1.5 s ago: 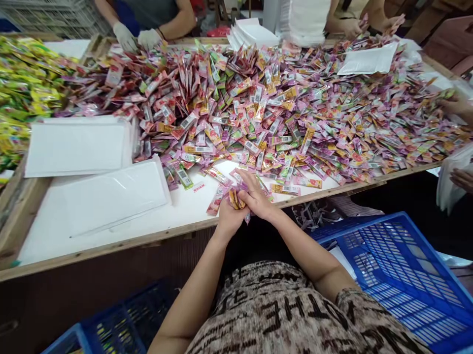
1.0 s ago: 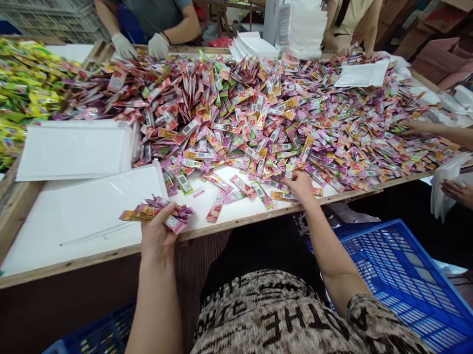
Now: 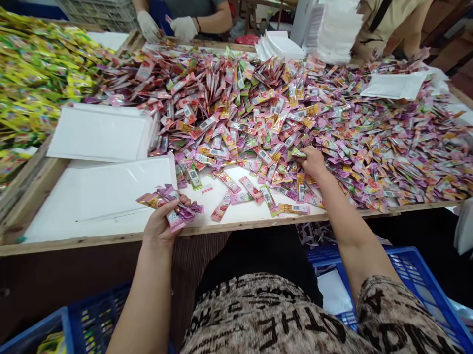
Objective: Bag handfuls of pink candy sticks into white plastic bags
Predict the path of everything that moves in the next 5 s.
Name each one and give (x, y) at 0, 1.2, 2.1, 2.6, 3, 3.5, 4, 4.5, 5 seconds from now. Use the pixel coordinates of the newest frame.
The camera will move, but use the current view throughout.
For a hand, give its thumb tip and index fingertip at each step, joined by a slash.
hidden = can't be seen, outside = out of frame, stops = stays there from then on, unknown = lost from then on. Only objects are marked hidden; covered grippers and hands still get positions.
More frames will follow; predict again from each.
bunch of pink, orange and green candy sticks: (171, 206) (168, 208) (175, 215) (225, 208) (224, 212) (198, 210) (160, 207) (144, 209) (146, 207)
left hand: (181, 203)/(179, 195) (180, 205)/(181, 200) (194, 213)/(191, 203) (240, 218)/(236, 198) (244, 223)/(236, 203) (219, 210)/(213, 204) (185, 205)/(178, 202) (163, 205)/(164, 202) (163, 205)/(163, 201)
right hand: (298, 159)/(296, 154) (287, 191)/(293, 186) (269, 193)/(273, 186) (235, 200)/(234, 190) (221, 201)/(226, 183) (218, 219)/(214, 213) (249, 187)/(250, 182) (250, 143)/(253, 149) (233, 149)/(229, 147)

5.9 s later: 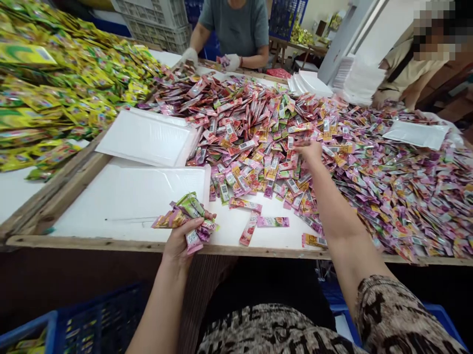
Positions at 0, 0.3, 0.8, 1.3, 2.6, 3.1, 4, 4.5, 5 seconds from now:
bunch of pink, orange and green candy sticks: (188, 218) (187, 219) (231, 222) (273, 246) (271, 242) (292, 234) (300, 235) (293, 246) (286, 238)
white plastic mailer bag: (158, 195) (158, 195) (158, 195) (158, 195) (158, 195) (158, 195) (243, 225) (259, 207) (265, 206)
left hand: (203, 219)/(201, 211) (203, 219)/(203, 211) (245, 237)/(241, 222) (295, 261)/(290, 236) (287, 254)/(285, 239) (232, 204)/(230, 197) (278, 229)/(277, 231) (290, 221)/(290, 220) (272, 227)/(276, 219)
right hand: (293, 148)/(299, 145) (295, 136)/(298, 135) (278, 191)/(280, 187) (289, 234)/(281, 204) (271, 266)/(271, 237) (281, 245)/(283, 233) (308, 245)/(310, 220) (298, 244)/(289, 234) (296, 233)/(290, 230)

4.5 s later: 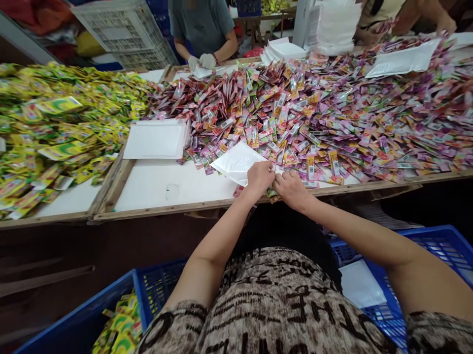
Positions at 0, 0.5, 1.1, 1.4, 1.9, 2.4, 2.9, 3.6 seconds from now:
bunch of pink, orange and green candy sticks: (274, 188) (270, 185) (267, 181) (266, 178) (266, 175) (282, 187) (280, 191) (276, 195)
white plastic mailer bag: (241, 165) (247, 164) (246, 155) (249, 150) (256, 143) (273, 151) (269, 169) (262, 166)
left hand: (268, 170)/(270, 171) (254, 178)/(258, 173) (264, 175)/(263, 179) (258, 165)/(263, 168) (257, 169)/(261, 172) (271, 192)/(270, 192) (273, 191)/(268, 195) (269, 197)/(270, 197)
right hand: (276, 185)/(271, 181) (275, 179)/(273, 179) (267, 185)/(267, 179) (266, 186)/(268, 176) (266, 174)/(274, 170) (279, 184)/(283, 179) (273, 191)/(277, 189) (269, 200)/(273, 190)

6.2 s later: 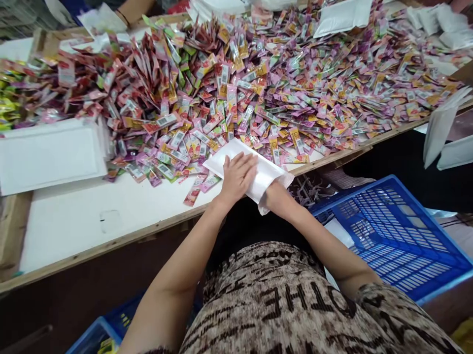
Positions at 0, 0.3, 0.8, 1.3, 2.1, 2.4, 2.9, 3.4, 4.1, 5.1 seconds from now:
white plastic mailer bag: (248, 172) (247, 174) (248, 181) (244, 188) (235, 178) (233, 179) (233, 185) outside (385, 31) (385, 31)
left hand: (257, 170)/(260, 159) (259, 182)/(263, 177) (248, 206)/(242, 209) (231, 218)/(231, 202) (221, 200)/(221, 209) (221, 200)/(215, 202) (233, 206)/(232, 197) (224, 180)/(223, 178) (226, 182)/(225, 180) (226, 182)/(226, 181)
right hand: (258, 190)/(250, 180) (285, 188)/(276, 190) (251, 220)/(246, 225) (315, 193)/(317, 194) (251, 180)/(265, 182) (251, 181)/(256, 173) (255, 191)/(262, 183) (385, 33)/(391, 42) (294, 137)/(300, 136) (283, 133)/(286, 133)

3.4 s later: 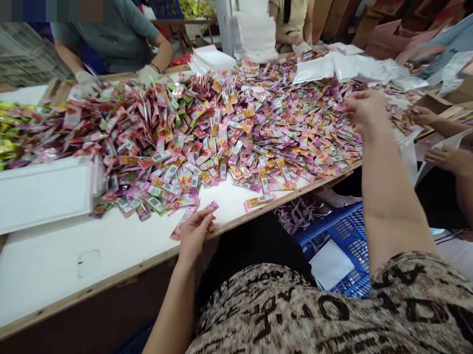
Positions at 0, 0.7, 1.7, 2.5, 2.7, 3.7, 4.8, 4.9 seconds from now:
white plastic mailer bag: (346, 67) (340, 93) (340, 93) (340, 93) (340, 93) (340, 93) hidden hidden
bunch of orange and purple candy sticks: hidden (284, 165) (283, 164) (256, 183) (255, 184) (216, 210) (83, 260) (78, 261)
left hand: (213, 215)/(212, 212) (215, 216)/(215, 214) (215, 217)/(216, 215) (213, 218)/(215, 216) (229, 210)/(224, 195) (226, 205)/(228, 204) (98, 240)/(98, 245) (94, 241)/(94, 246)
right hand: (338, 97)/(344, 102) (280, 169)/(285, 167) (269, 167)/(271, 166) (249, 191)/(254, 186) (243, 184)/(250, 180) (271, 160)/(273, 158) (205, 212)/(202, 216) (205, 199)/(197, 199)

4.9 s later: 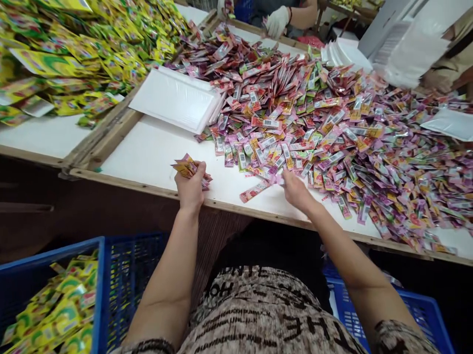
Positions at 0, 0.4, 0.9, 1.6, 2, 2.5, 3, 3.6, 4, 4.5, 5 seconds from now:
bunch of orange and purple candy sticks: (191, 170) (188, 170) (187, 171) (187, 170) (189, 171) (189, 170) (212, 174) (242, 196) (180, 167) (178, 170) hidden
left hand: (207, 163)/(201, 165) (203, 163)/(200, 165) (203, 162)/(200, 166) (200, 161)/(200, 166) (203, 163)/(202, 167) (202, 162)/(201, 165) (228, 170)/(228, 164) (263, 208)/(255, 186) (202, 169)/(192, 168) (193, 169)/(183, 171) unknown
right hand: (285, 184)/(276, 178) (283, 160)/(277, 156) (262, 142)/(261, 134) (262, 148)/(265, 151) (252, 162)/(258, 160) (231, 148)/(237, 144) (264, 149)/(268, 148) (243, 189)/(236, 185) (264, 199)/(258, 199) (274, 177)/(272, 168) (213, 145)/(211, 134)

